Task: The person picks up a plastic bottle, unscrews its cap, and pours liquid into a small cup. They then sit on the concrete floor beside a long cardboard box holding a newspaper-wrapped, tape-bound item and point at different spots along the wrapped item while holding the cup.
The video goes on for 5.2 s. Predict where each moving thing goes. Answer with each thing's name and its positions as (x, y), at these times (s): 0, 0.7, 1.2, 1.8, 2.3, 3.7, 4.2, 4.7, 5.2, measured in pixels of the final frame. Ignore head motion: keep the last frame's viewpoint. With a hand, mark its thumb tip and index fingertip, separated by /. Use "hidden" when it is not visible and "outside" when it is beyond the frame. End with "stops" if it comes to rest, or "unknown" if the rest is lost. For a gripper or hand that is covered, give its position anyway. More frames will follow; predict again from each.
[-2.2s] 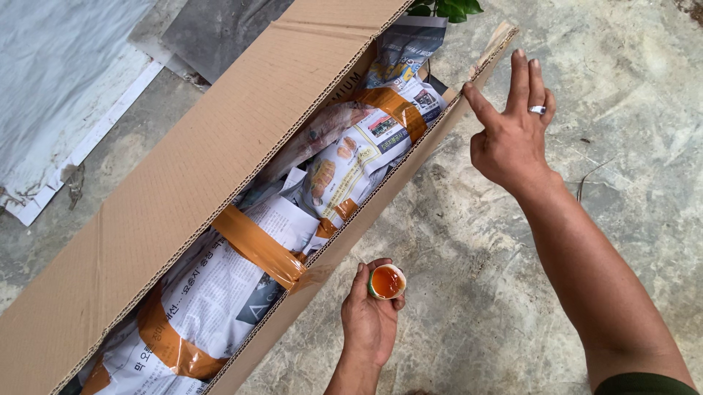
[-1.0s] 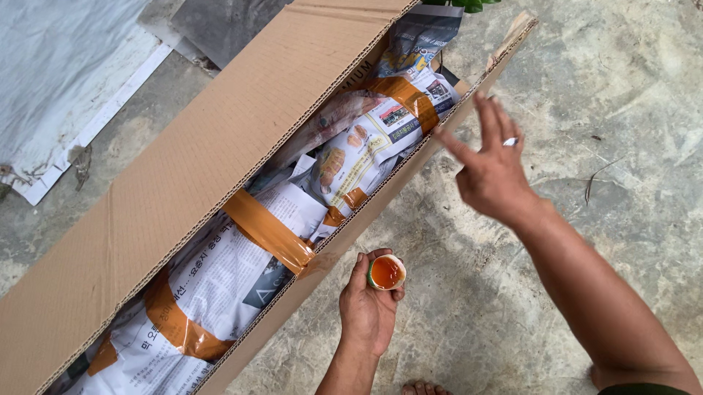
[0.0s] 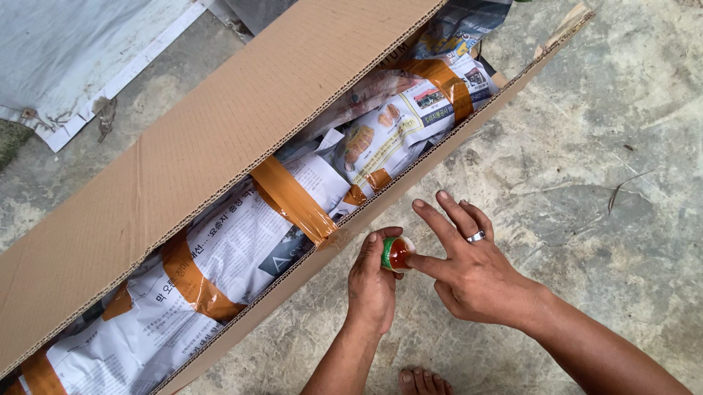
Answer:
small green and white cup: (397, 253) (396, 259) (401, 263) (402, 267) (396, 270) (388, 272) (385, 273) (381, 268) (381, 264)
left hand: (370, 236)/(397, 232) (367, 240)/(396, 239) (373, 243)/(400, 243) (374, 247)/(402, 248) (370, 250)/(398, 251) (360, 253)/(387, 252) (358, 253)/(387, 253) (353, 252)/(380, 249) (355, 246)/(382, 240)
right hand: (445, 276)/(412, 265) (509, 165)/(511, 106) (496, 161)/(487, 104) (532, 140)/(512, 102) (499, 161)/(477, 114) (488, 154)/(464, 129) (512, 154)/(480, 114) (458, 186)/(427, 162) (424, 275)/(390, 266)

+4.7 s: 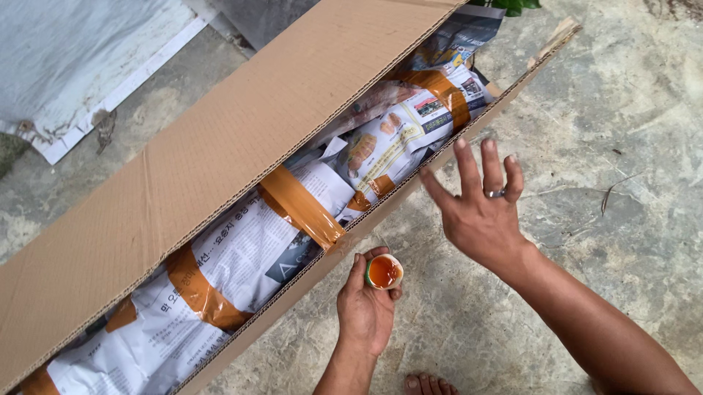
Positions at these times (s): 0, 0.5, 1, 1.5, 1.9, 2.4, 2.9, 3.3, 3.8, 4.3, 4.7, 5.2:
small green and white cup: (383, 271) (383, 267) (386, 268) (390, 260) (398, 249) (394, 257) (391, 268) (388, 280) (382, 286) (383, 286) (381, 286) (374, 288)
left hand: (355, 256)/(382, 253) (357, 249)/(383, 243) (359, 252)/(386, 248) (359, 249)/(384, 241) (368, 241)/(388, 232) (365, 249)/(386, 239) (360, 260)/(384, 250) (357, 270)/(381, 260) (353, 278)/(376, 268) (352, 277)/(376, 267) (353, 279)/(376, 268) (346, 279)/(369, 268)
right hand: (456, 189)/(426, 166) (426, 277)/(393, 268) (434, 284)/(400, 281) (474, 251)/(456, 227) (470, 197)/(443, 156) (485, 181)/(456, 150) (455, 206)/(427, 167) (434, 223)/(396, 197) (428, 200)/(396, 187) (455, 186)/(430, 160) (456, 202)/(435, 158) (404, 249)/(364, 229)

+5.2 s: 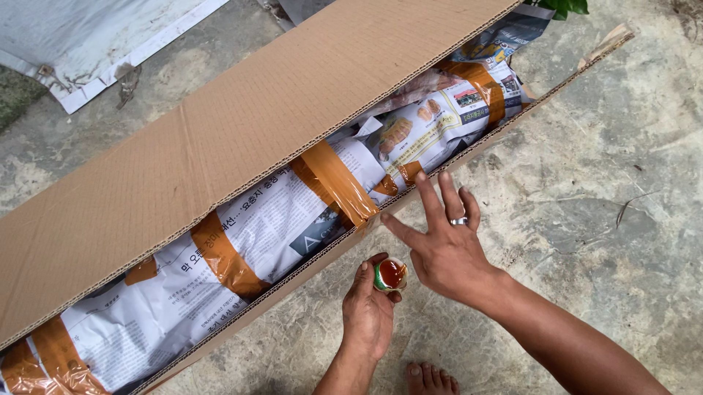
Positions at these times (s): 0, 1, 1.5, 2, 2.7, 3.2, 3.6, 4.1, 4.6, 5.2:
left hand: (362, 263)/(385, 255) (356, 254)/(384, 251) (353, 254)/(379, 249) (356, 254)/(383, 250) (354, 259)/(381, 255) (354, 262)/(381, 258) (351, 264)/(381, 261) stops
right hand: (425, 239)/(388, 214) (427, 291)/(396, 280) (452, 262)/(430, 232) (452, 228)/(446, 166) (466, 210)/(452, 169) (432, 236)/(413, 182) (415, 241)/(393, 199) (426, 233)/(402, 198) (406, 254)/(378, 207) (412, 251)/(388, 209)

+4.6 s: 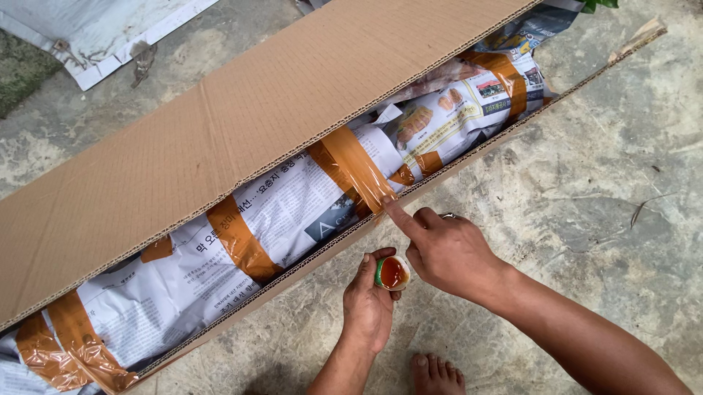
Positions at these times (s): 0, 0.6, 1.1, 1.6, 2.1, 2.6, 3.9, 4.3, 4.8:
small green and white cup: (392, 273) (390, 273) (391, 274) (394, 263) (394, 264) (391, 259) (379, 279) stops
left hand: (364, 256)/(390, 253) (363, 257)/(389, 254) (364, 256)/(390, 253) (363, 246)/(390, 240) (368, 246)/(395, 242) (362, 245)/(387, 240) (349, 265)/(377, 259) stops
right hand: (420, 244)/(395, 196) (427, 242)/(405, 199) (449, 220)/(430, 181) (454, 263)/(428, 228) (434, 288)/(408, 269) (452, 273)/(422, 235) (403, 254)/(383, 214) (398, 258)/(371, 215) (426, 232)/(404, 188)

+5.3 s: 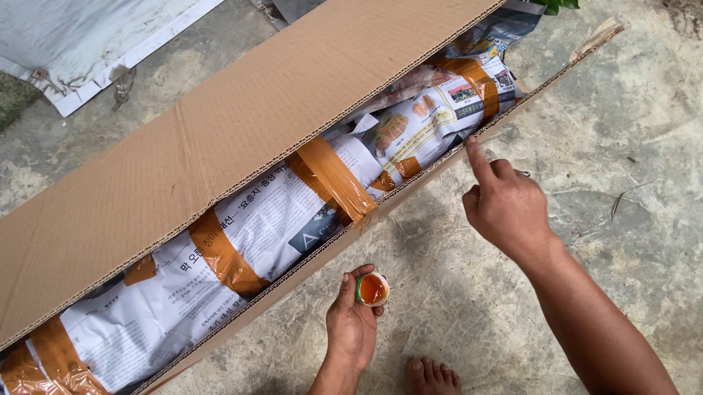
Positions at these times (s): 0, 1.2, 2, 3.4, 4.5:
small green and white cup: (372, 289) (281, 341) (251, 354) (260, 345) (273, 335)
left hand: (344, 275)/(371, 270) (245, 341)/(275, 317) (209, 354)/(240, 326) (225, 343)/(255, 319) (246, 327)/(273, 309)
right hand: (473, 190)/(462, 142) (349, 298)/(320, 248) (321, 364)/(264, 363) (319, 371)/(275, 353) (317, 372)/(288, 356)

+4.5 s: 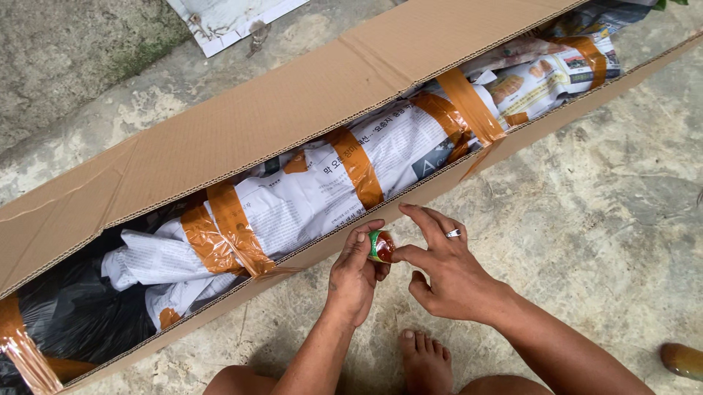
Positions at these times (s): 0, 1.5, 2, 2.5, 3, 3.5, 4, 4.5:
small green and white cup: (381, 246) (376, 253) (373, 258) (365, 266) (363, 269) (360, 273) (349, 273) (345, 266)
left hand: (361, 233)/(382, 225) (349, 242)/(374, 233) (345, 248)/(369, 239) (337, 256)/(361, 246) (335, 261)/(360, 251) (332, 263)/(357, 254) (320, 265)/(346, 253) (317, 257)/(345, 245)
right hand: (421, 279)/(397, 261) (488, 204)/(489, 154) (475, 210)/(469, 160) (451, 223)/(442, 175) (460, 212)/(446, 174) (465, 209)/(459, 159) (424, 234)/(406, 194) (413, 264)/(389, 228)

